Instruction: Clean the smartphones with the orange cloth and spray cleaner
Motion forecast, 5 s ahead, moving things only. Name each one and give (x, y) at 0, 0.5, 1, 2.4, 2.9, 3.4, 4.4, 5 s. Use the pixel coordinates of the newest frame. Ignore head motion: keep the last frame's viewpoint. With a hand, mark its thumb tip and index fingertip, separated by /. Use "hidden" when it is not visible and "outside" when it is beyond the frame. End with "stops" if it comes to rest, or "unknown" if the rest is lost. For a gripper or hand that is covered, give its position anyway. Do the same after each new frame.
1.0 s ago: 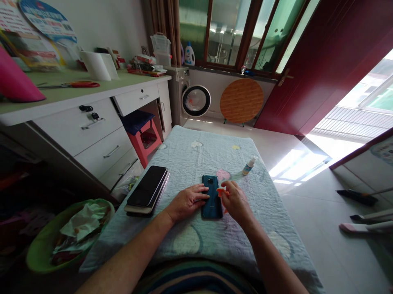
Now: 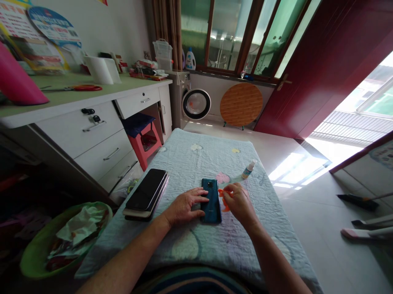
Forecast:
orange cloth: (224, 199) (220, 196) (223, 224) (223, 229) (213, 186) (206, 195) (203, 196) (205, 188)
left hand: (205, 216)/(210, 202) (201, 214)/(211, 200) (202, 214)/(211, 200) (204, 216)/(210, 201) (207, 224)/(208, 201) (207, 231)/(203, 183) (207, 229)/(201, 180) (206, 226)/(201, 181)
right hand: (226, 192)/(222, 194) (222, 193)/(216, 193) (224, 213)/(218, 213) (222, 221)/(217, 225) (214, 185)/(210, 187) (209, 196)/(205, 200) (205, 197)/(201, 201) (202, 199)/(199, 204)

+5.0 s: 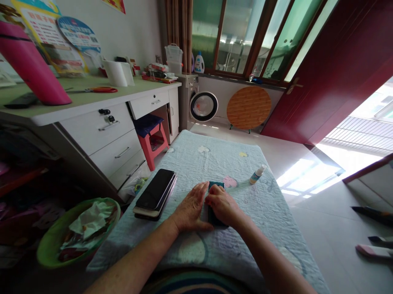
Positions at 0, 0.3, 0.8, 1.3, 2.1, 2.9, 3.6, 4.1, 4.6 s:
orange cloth: (212, 191) (212, 187) (213, 182) (225, 189) (226, 230) (213, 222) (229, 216) (226, 205) (222, 189)
left hand: (213, 231)/(209, 184) (215, 233)/(210, 184) (215, 233)/(216, 193) (216, 234)/(215, 198) (212, 225)/(215, 198) (209, 211)/(215, 199) (216, 232)/(213, 196) stops
right hand: (209, 203)/(206, 207) (210, 186)/(207, 190) (214, 182)/(210, 184) (228, 188)/(224, 188) (231, 230)/(225, 234) (214, 225)/(211, 224) (232, 218)/(229, 217) (227, 197)/(224, 198) (224, 189)/(220, 192)

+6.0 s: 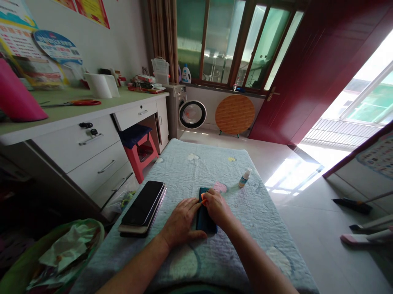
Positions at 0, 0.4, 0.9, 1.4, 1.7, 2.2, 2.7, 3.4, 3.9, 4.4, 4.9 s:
teal-backed smartphone: (206, 211) (207, 208) (209, 208) (208, 204) (205, 202) (204, 199) (211, 207) (209, 206) (227, 207) (264, 215) (263, 215)
orange cloth: (204, 200) (208, 229) (229, 218) (229, 213) (228, 214) (231, 209) (235, 211) stops
left hand: (207, 238)/(205, 204) (208, 238)/(203, 205) (219, 228)/(206, 199) (209, 225)/(207, 192) (201, 220)/(202, 189) (204, 215)/(198, 192) (212, 215)/(208, 198) (210, 211)/(213, 204) (209, 220)/(210, 210) (195, 216)/(199, 212) (195, 218)/(199, 213)
right hand: (206, 200)/(203, 205) (212, 233)/(207, 239) (232, 213)/(226, 208) (233, 216)/(224, 207) (233, 226)/(222, 210) (231, 210)/(227, 209) (214, 212)/(215, 201) (204, 220)/(211, 207) (231, 223)/(237, 198) (262, 223)/(274, 211) (260, 222)/(273, 212)

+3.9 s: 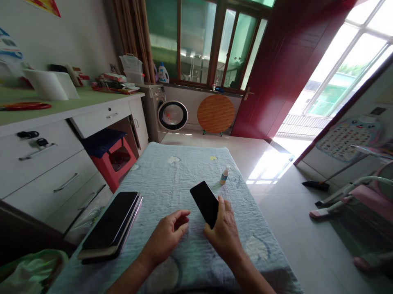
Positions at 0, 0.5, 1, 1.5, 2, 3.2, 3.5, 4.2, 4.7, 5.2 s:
teal-backed smartphone: (208, 207) (244, 208) stops
black smartphone: (112, 219) (112, 219) (112, 219) (112, 219) (112, 219) (119, 215) (121, 215) (129, 212) (179, 216) (187, 226)
left hand: (189, 224)/(191, 213) (175, 223)/(180, 217) (175, 224)/(180, 219) (175, 224)/(181, 218) (175, 224)/(182, 220) (127, 219)/(112, 202) (126, 219)/(112, 202) (129, 220)/(116, 196) (175, 232)/(173, 203) (185, 252)/(182, 211)
right hand: (213, 223)/(217, 197) (243, 216)/(252, 202) (241, 216)/(251, 204) (238, 215)/(248, 201) (239, 215)/(248, 202) (211, 215)/(208, 209) stops

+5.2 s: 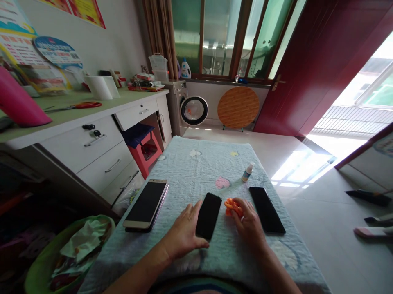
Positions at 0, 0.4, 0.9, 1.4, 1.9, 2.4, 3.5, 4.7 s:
orange cloth: (233, 207) (217, 225) (218, 200) (213, 208) (218, 199) (209, 206) (208, 203) (222, 235)
left hand: (206, 240)/(203, 201) (216, 236)/(208, 208) (215, 234)/(209, 211) (213, 234)/(209, 212) (212, 234)/(213, 221) (211, 230)/(210, 216) (213, 234)/(214, 223) (213, 231)/(213, 224)
right hand: (233, 209)/(230, 203) (218, 226)/(213, 225) (220, 199)/(218, 203) (215, 208)/(211, 212) (219, 197)/(216, 202) (210, 205)/(207, 210) (209, 202)/(206, 206) (224, 228)/(219, 233)

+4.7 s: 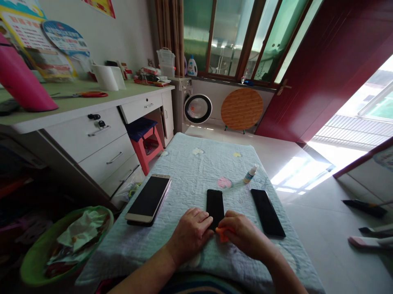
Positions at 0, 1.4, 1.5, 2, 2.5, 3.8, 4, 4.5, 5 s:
orange cloth: (222, 234) (218, 204) (217, 204) (214, 215) (212, 194) (220, 222) (220, 206) (211, 192) (216, 203)
left hand: (214, 230)/(214, 223) (213, 231)/(214, 223) (213, 231)/(214, 223) (213, 232)/(215, 223) (211, 231)/(212, 225) (211, 230)/(214, 214) (214, 231)/(214, 214) (213, 230)/(214, 214) (214, 230)/(212, 206)
right hand: (225, 228)/(220, 232) (221, 207)/(215, 204) (220, 208)/(214, 203) (220, 217)/(212, 217) (216, 195)/(212, 195) (222, 224)/(215, 227) (223, 208)/(215, 208) (213, 190)/(210, 194) (218, 206)/(212, 209)

